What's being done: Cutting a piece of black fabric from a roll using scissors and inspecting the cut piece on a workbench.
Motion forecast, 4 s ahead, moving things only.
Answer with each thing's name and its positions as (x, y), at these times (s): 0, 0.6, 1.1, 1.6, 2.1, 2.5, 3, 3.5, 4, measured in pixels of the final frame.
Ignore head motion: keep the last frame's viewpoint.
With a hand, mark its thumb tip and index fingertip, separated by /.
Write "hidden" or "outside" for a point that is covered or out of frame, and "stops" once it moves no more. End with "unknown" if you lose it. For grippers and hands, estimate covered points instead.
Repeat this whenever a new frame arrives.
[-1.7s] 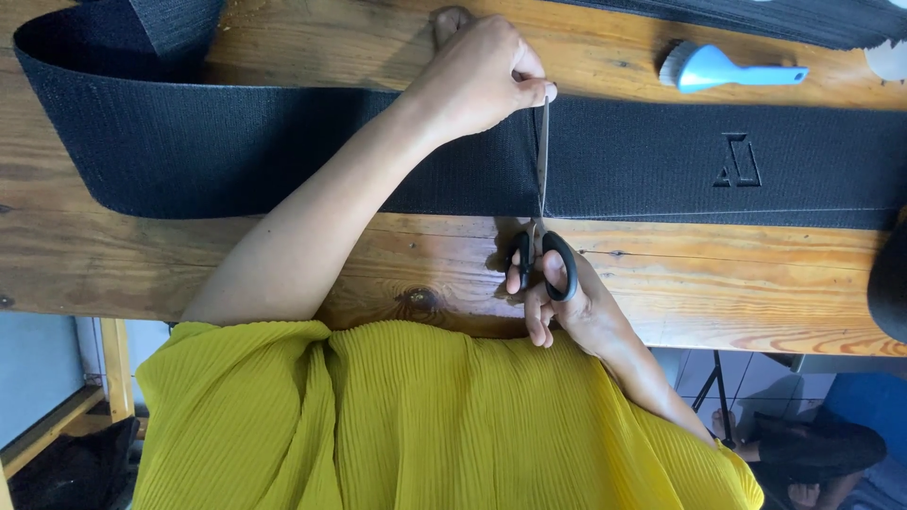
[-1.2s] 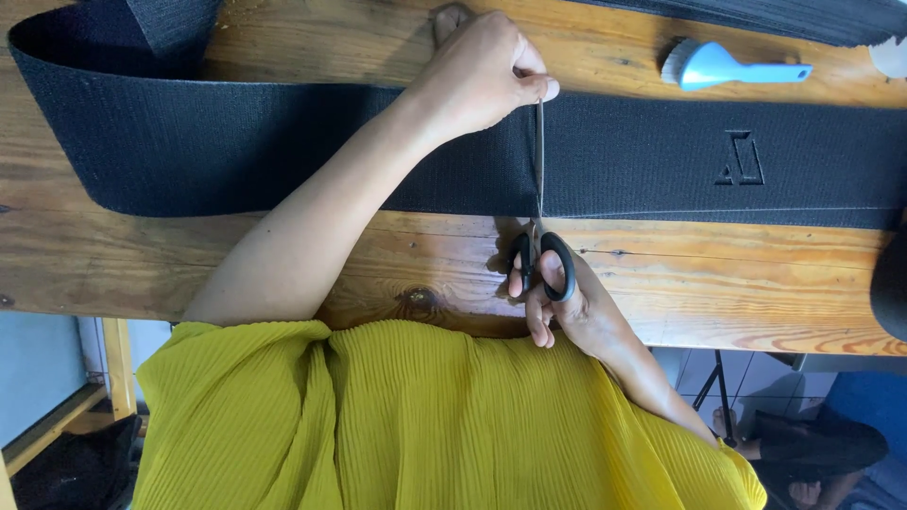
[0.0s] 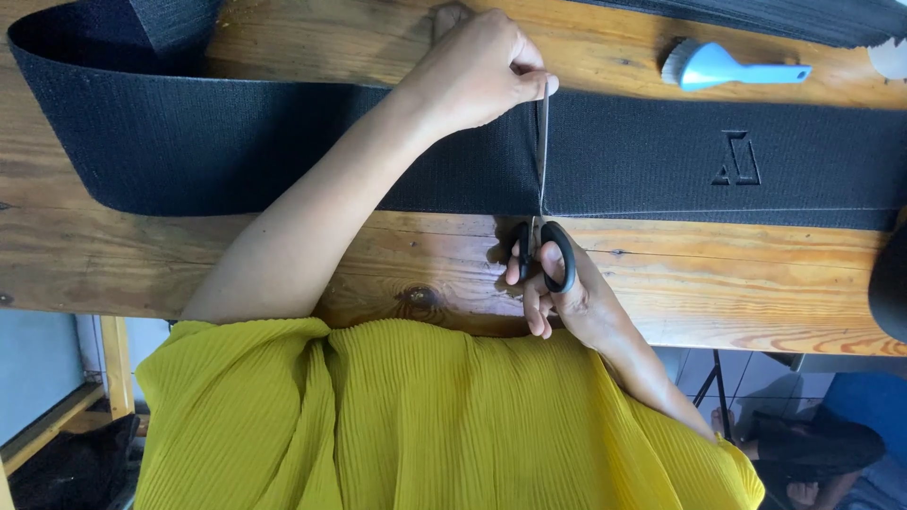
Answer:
black-handled scissors: (539, 221) (538, 221) (538, 218) (538, 218) (542, 211) (542, 208) stops
left hand: (560, 87)/(512, 104) (525, 77)/(466, 106) (529, 86)/(468, 102) (527, 88)/(466, 92) (533, 106)/(469, 104) (531, 103)/(468, 98) (531, 103)/(469, 103) (530, 101)/(471, 99) (529, 102)/(468, 93)
right hand: (549, 247)/(516, 259) (548, 245)/(517, 257) (549, 246)/(517, 268) (547, 245)/(518, 256) (561, 238)/(516, 255) (559, 239)/(517, 252) (549, 233)/(516, 249) (551, 226)/(513, 247) (545, 232)/(514, 241)

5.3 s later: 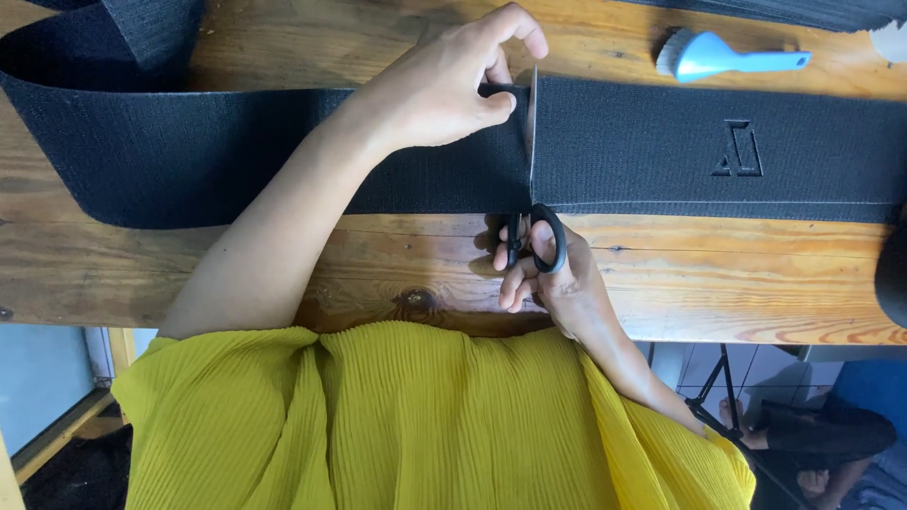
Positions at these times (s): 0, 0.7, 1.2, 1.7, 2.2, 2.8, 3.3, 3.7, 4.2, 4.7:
left hand: (511, 100)/(536, 59) (513, 115)/(525, 63) (513, 118)/(519, 64) (517, 109)/(519, 67) (515, 115)/(515, 71) (516, 117)/(526, 71) (523, 85)/(557, 61) (519, 83)/(548, 83) (526, 102)/(533, 66) (524, 101)/(532, 53)

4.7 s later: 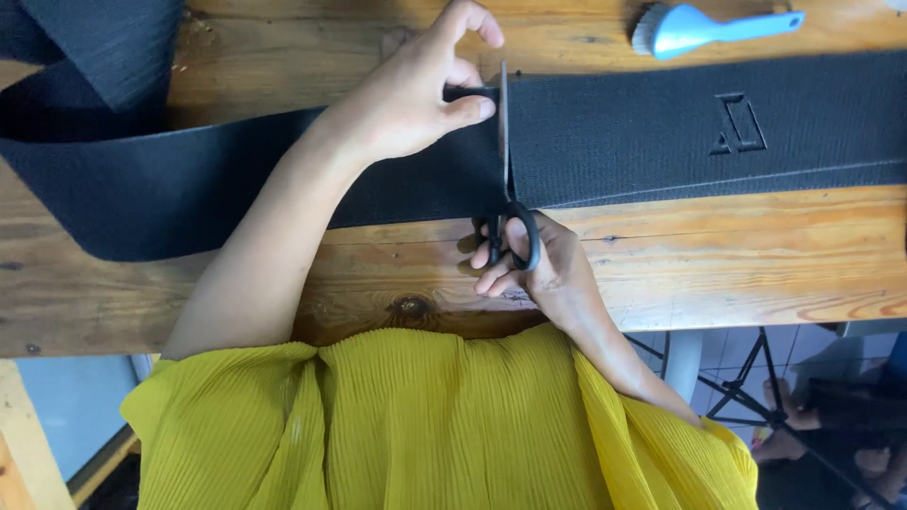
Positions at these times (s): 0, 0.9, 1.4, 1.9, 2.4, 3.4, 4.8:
black-handled scissors: (506, 193) (508, 194) (536, 280) (703, 139) (586, 119) (582, 113) (574, 111)
black fabric piece with logo: (735, 123) (735, 123) (735, 123) (728, 133) (720, 136) stops
long black fabric strip: (210, 183) (204, 187) (200, 188) (198, 186) (197, 190) (184, 195) (187, 194)
left hand: (488, 102)/(489, 53) (487, 108)/(482, 60) (484, 113)/(481, 86) (486, 135)/(496, 105) (474, 165)/(485, 112) (472, 163)/(485, 107) (493, 148)/(478, 107)
right hand: (515, 220)/(484, 235) (517, 220)/(484, 238) (553, 337)/(534, 327) (662, 214)/(643, 186) (555, 171)/(562, 155) (543, 165)/(554, 158) (538, 166)/(553, 157)

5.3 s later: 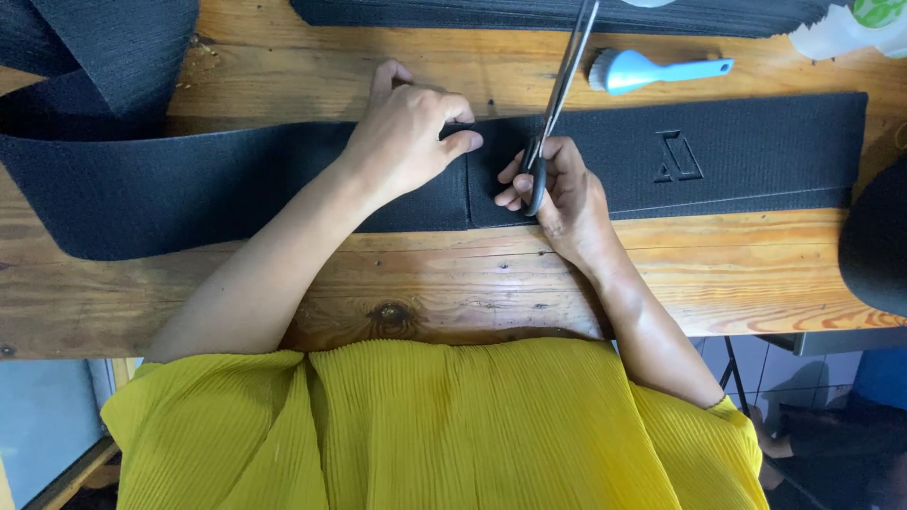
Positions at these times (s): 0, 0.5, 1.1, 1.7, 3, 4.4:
black-handled scissors: (544, 133) (517, 149) (456, 76) stops
black fabric piece with logo: (675, 156) (647, 162) (564, 178) (571, 166) (564, 166) (557, 167)
long black fabric strip: (190, 190) (162, 169) (107, 147) (128, 140) (138, 152) (142, 148)
left hand: (483, 144)/(467, 131) (436, 133)/(428, 119) (354, 122)/(345, 96) (354, 119)/(344, 98) (350, 119)/(336, 103) (341, 108)/(326, 99)
right hand: (515, 173)/(529, 167) (532, 190)/(542, 155) (493, 86)/(496, 69) (783, 129)/(775, 113) (793, 146)/(785, 140) (783, 142)/(786, 149)

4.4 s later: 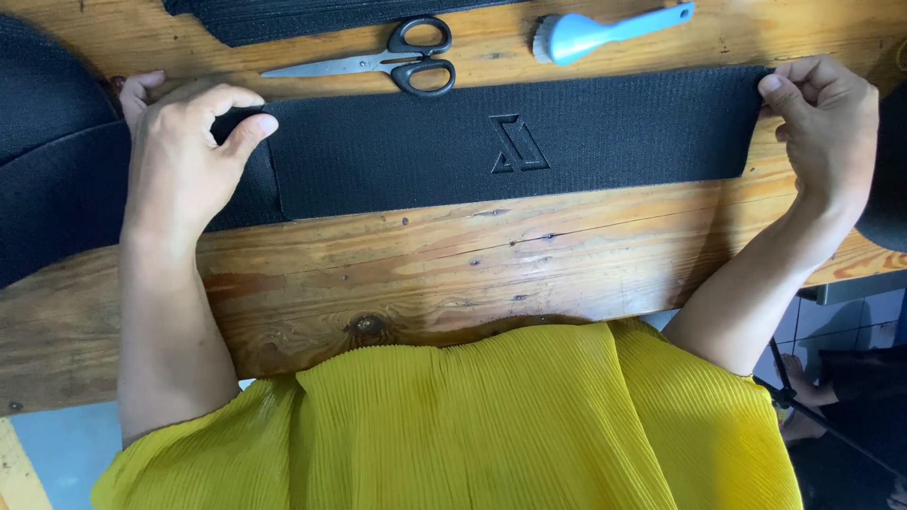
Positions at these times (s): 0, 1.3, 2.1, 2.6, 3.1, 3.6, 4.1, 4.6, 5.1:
black-handled scissors: (377, 62) (377, 62) (377, 62) (377, 62) (377, 62) (376, 73) (445, 58) (446, 308) (447, 313)
black fabric piece with logo: (516, 144) (556, 132) (619, 131) (573, 141) (636, 131) (575, 151) (567, 151) (582, 152) (593, 150)
long black fabric strip: (74, 194) (68, 217) (128, 256) (136, 260) (153, 261) (156, 262) (157, 261) (163, 258) (167, 255)
left hand: (276, 119)/(260, 112) (319, 123)/(306, 113) (390, 164)/(375, 145) (393, 165)/(377, 144) (407, 167)/(395, 149) (404, 167)/(393, 153) (407, 167)/(378, 150) (414, 170)/(392, 153) (421, 170)/(396, 148)
right hand: (766, 78)/(770, 85) (794, 75)/(805, 54) (841, 47)/(838, 20) unknown

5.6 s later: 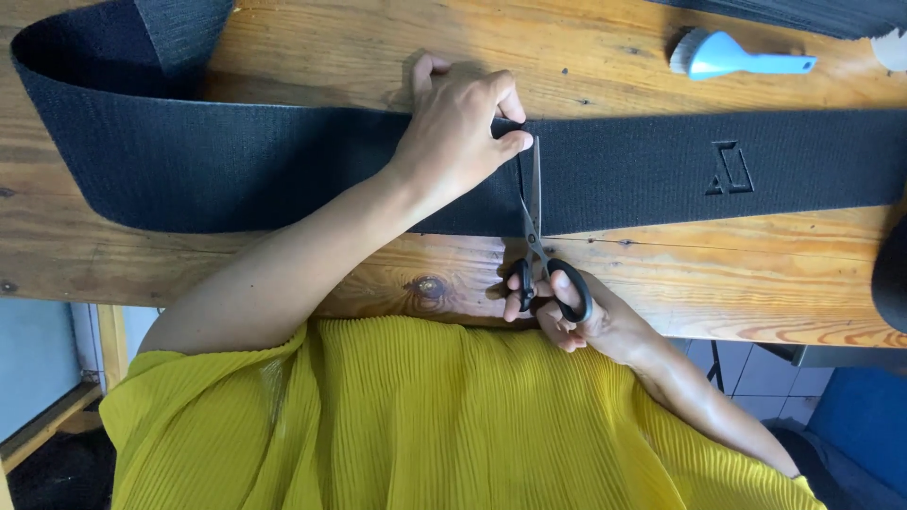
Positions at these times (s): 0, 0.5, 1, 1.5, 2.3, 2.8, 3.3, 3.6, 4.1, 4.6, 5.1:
black-handled scissors: (536, 246) (532, 229) (529, 227) (528, 227) (526, 227) (529, 217) (529, 218) (528, 213) (527, 209) (528, 202) (527, 202)
left hand: (531, 146)/(518, 119) (522, 124)/(522, 137) (526, 127)/(515, 137) (526, 128)/(511, 135) (517, 156)/(470, 156) (521, 151)/(476, 157) (522, 146)/(482, 153) (521, 150)/(469, 154) (519, 143)/(464, 153) (523, 144)/(496, 140) (520, 149)/(464, 157)
right hand: (576, 284)/(508, 289) (555, 258)/(499, 286) (542, 256)/(504, 273) (540, 256)/(505, 273) (531, 262)/(503, 272) (533, 252)/(501, 263) (525, 255)/(507, 267) (530, 246)/(502, 260) (527, 245)/(503, 260) (528, 238)/(498, 280) (523, 240)/(503, 275)

